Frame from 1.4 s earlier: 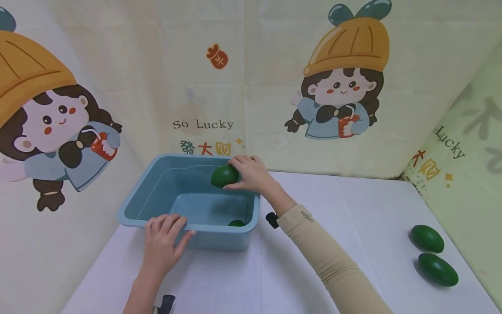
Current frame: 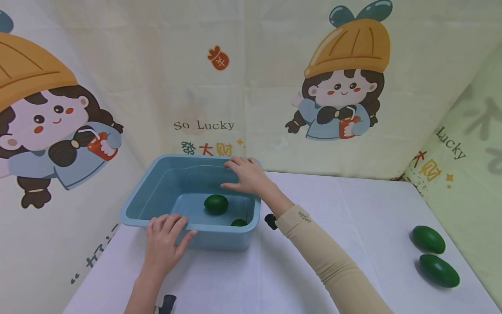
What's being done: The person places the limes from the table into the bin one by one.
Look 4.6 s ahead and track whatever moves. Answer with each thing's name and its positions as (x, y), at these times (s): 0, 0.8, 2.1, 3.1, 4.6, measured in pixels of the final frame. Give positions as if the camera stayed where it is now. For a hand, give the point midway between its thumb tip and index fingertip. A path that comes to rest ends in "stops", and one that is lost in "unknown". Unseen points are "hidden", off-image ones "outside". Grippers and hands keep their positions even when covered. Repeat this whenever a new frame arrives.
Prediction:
left hand: (189, 230) (189, 229) (186, 220) stops
right hand: (221, 178) (229, 177) (251, 173) (272, 180) (294, 187)

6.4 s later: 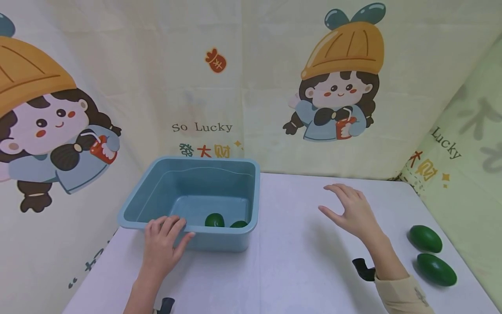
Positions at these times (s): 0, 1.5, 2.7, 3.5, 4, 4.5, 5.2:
right hand: (325, 200) (358, 215) (386, 225) (408, 236) (422, 246) (435, 254) (447, 265)

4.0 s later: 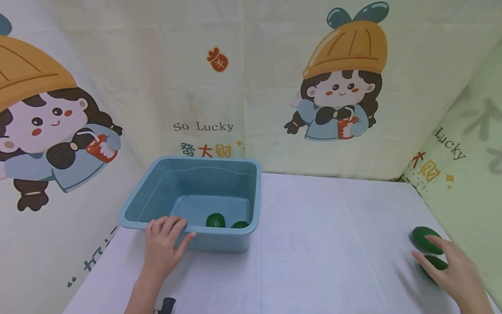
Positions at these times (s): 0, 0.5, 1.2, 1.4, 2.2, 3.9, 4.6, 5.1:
right hand: (424, 248) (437, 256) (450, 267) (453, 268) (455, 275) stops

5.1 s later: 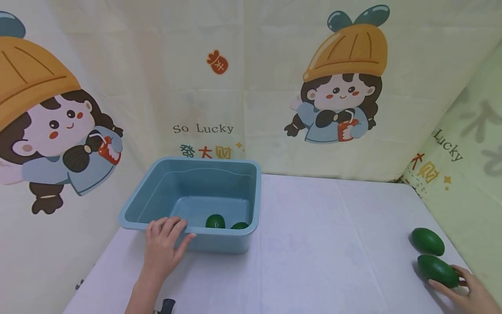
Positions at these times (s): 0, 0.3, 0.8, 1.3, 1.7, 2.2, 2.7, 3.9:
green lime: (438, 271) (437, 269) (435, 267) (432, 261) (427, 257) (418, 250) (410, 244) (375, 222)
right hand: (448, 278) (448, 277) (446, 274) (442, 268) (435, 264) (425, 257) (416, 250) (381, 228)

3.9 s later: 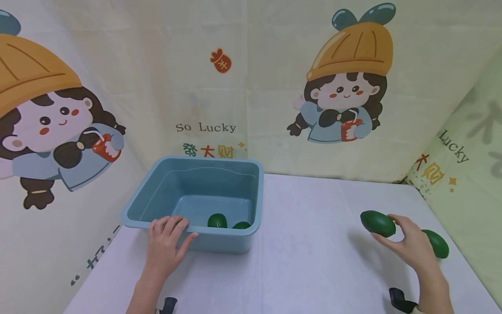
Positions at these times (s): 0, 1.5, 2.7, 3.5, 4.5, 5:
green lime: (378, 223) (337, 192) (299, 176) (272, 170) (245, 172) (233, 175)
right hand: (385, 229) (342, 196) (303, 180) (274, 173) (247, 174) (235, 177)

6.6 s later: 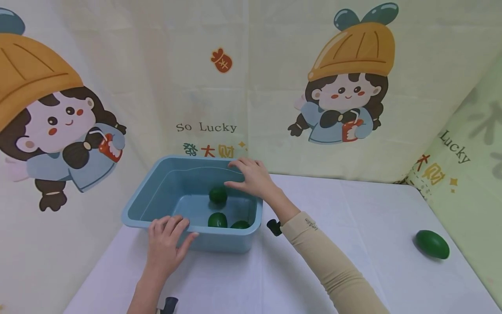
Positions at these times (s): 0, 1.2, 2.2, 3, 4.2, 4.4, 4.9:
right hand: (225, 176) (254, 178) (308, 183) (349, 189) (407, 209) (415, 214) (432, 225)

